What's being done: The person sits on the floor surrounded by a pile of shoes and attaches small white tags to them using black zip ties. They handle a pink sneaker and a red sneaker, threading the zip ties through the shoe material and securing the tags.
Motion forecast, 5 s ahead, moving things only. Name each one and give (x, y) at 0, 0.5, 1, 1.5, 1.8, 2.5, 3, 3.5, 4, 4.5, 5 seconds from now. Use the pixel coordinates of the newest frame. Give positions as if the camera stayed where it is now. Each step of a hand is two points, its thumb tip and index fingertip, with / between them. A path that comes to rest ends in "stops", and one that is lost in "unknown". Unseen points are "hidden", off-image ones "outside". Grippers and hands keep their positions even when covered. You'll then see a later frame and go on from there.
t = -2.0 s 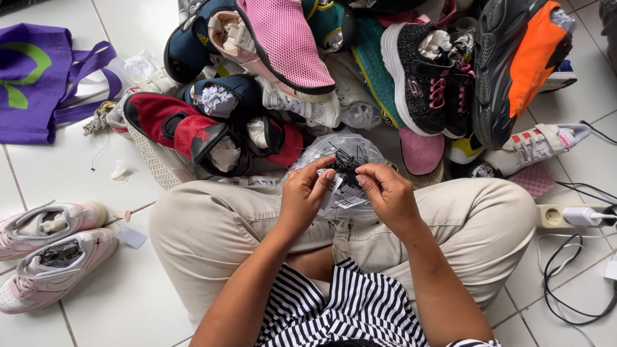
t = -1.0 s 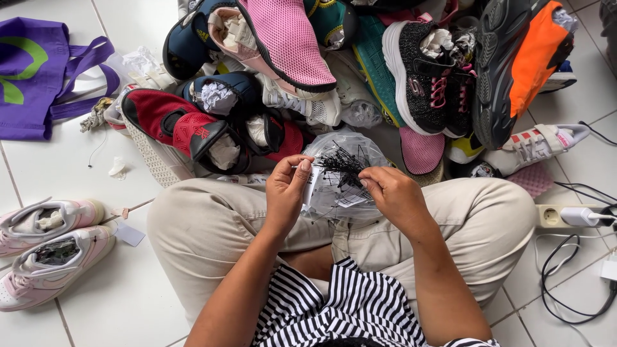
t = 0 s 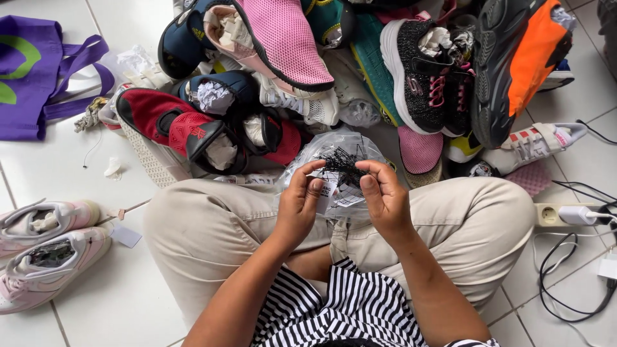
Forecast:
small white tag: (326, 186) (324, 196) (331, 183) (332, 185) (333, 184) (327, 177) (332, 187) (329, 190) (323, 205) (325, 217) (335, 224)
single black zip tie: hidden (336, 186) (339, 185) (336, 185) (335, 184) (329, 179) (335, 182) (333, 185) (329, 194) (330, 203) (326, 199)
left hand: (313, 180)/(318, 164) (320, 178)/(331, 175) (326, 187)/(327, 172) (327, 191)/(326, 178) (330, 193)/(329, 182) (322, 187)/(321, 177) (334, 192)/(333, 182) (317, 176)/(331, 174) (324, 189)/(326, 193) (326, 199)/(327, 202) (311, 180)/(315, 187)
right hand: (367, 176)/(358, 166) (338, 189)/(328, 177) (344, 184)/(345, 182) (341, 182)/(343, 182) (341, 181)/(341, 181) (336, 183)/(332, 178) (340, 180)/(340, 180) (336, 185)/(339, 178) (328, 195)/(331, 190) (330, 209)/(332, 205) (341, 202)/(337, 207)

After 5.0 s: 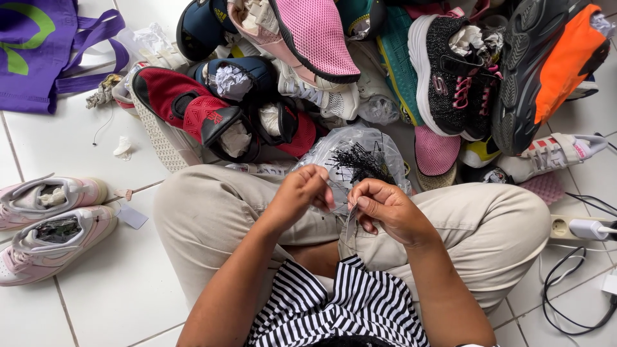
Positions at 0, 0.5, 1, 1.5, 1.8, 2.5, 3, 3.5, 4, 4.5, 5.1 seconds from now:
red and black sneaker: (289, 128) (289, 128) (289, 128) (289, 128) (289, 128) (289, 134) (292, 137) (266, 197) (296, 239) (331, 171) (316, 156)
small white tag: (350, 220) (350, 205) (345, 191) (345, 187) (345, 190) hidden hidden hidden hidden (404, 167) (441, 204)
bundle of black zip ties: (361, 162) (361, 162) (361, 162) (361, 162) (361, 162) (365, 163) (383, 161) (369, 156) (370, 170) hidden hidden
clear plastic bag: (354, 169) (354, 169) (354, 169) (354, 169) (354, 169) (353, 176) (363, 178) (359, 175) (358, 179) (385, 159) (391, 160)
single black zip tie: (342, 194) (338, 179) (333, 171) (337, 175) hidden hidden hidden hidden hidden hidden (464, 171)
left hand: (328, 174)/(331, 181) (317, 162)/(320, 168) (307, 157)/(312, 161) (328, 180)/(326, 180) (312, 168)/(313, 160) (295, 154)/(291, 154) (304, 175)/(307, 176) (221, 204)/(221, 204) (289, 202)/(309, 176) (331, 179)/(351, 172) (313, 160)/(325, 161)
right hand: (357, 198)/(353, 203) (360, 193)/(355, 177) (366, 181)/(356, 180) (354, 186)/(345, 165) (346, 187)/(346, 187) (357, 181)/(360, 183) (368, 181)/(370, 181) (365, 169)/(364, 169) (389, 155)/(399, 135) (428, 141)/(426, 135) (458, 160)/(447, 148)

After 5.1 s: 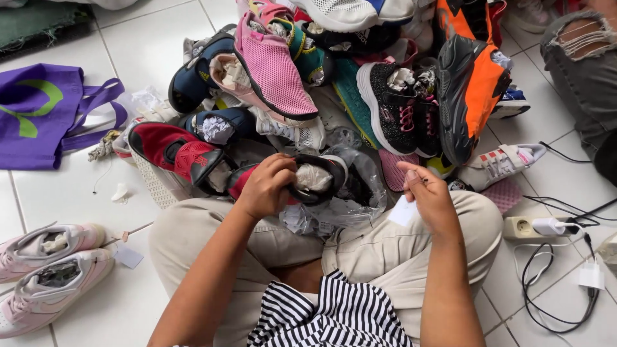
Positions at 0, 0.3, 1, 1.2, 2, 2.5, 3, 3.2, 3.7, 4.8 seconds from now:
red and black sneaker: (289, 179) (289, 180) (289, 180) (289, 180) (288, 181) (302, 193) (305, 192) (303, 192) (305, 193) (302, 188)
small white tag: (403, 211) (364, 205) (354, 204) (344, 201) hidden hidden hidden hidden hidden (345, 196)
single black zip tie: (416, 180) (392, 186) (358, 194) (342, 196) (354, 181) (344, 191) (345, 191) (347, 192) (340, 199) (332, 204)
left hand: (285, 182)/(294, 181) (289, 196)/(304, 181) (355, 198)/(336, 165) (350, 202)/(338, 172) (312, 198)/(290, 168) (315, 237)/(327, 219) (317, 235)/(327, 218) (313, 234)/(323, 216) (316, 234)/(325, 218) (326, 209)/(322, 207)
right hand: (410, 171)/(400, 162) (389, 175)/(376, 166) (366, 191)/(356, 178) (347, 194)/(338, 197) (354, 175)/(351, 179) (347, 188)/(344, 190) (349, 189)/(346, 189) (353, 191)/(350, 191) (346, 194)/(340, 195) (339, 197)/(342, 200)

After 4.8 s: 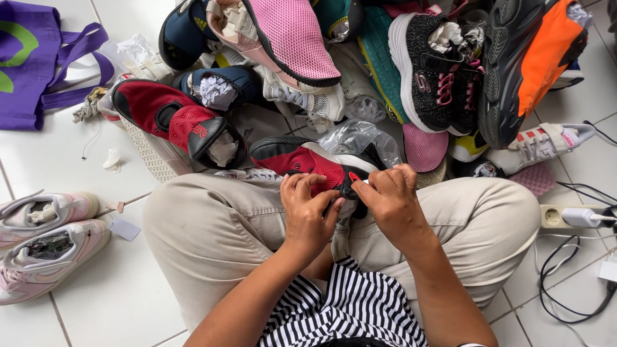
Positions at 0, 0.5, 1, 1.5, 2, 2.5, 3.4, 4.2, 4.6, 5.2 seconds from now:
red and black sneaker: (313, 170) (313, 168) (311, 166) (312, 166) (310, 154) stops
small white tag: (364, 183) (355, 180) (356, 171) (359, 166) (348, 146) (343, 129) (335, 136) (333, 137) stops
single black zip tie: (348, 191) (345, 192) (344, 189) (341, 178) (335, 145) (337, 125) (337, 142) stops
left hand: (341, 196)/(336, 194) (342, 194)/(340, 194) (342, 193)/(338, 196) (328, 189)/(327, 189) (319, 149)/(320, 148) (321, 129)/(325, 129) (331, 146)/(332, 142) (328, 144)/(330, 142) (329, 144)/(331, 144) (330, 145)/(332, 147)
right hand: (357, 184)/(360, 188) (349, 185)/(355, 187) (349, 184)/(347, 180) (367, 166)/(361, 144) (347, 131)/(350, 139) (352, 116)/(347, 115) (342, 132)/(339, 130) (340, 134)/(332, 126) (340, 135)/(334, 128) (338, 133)/(332, 131)

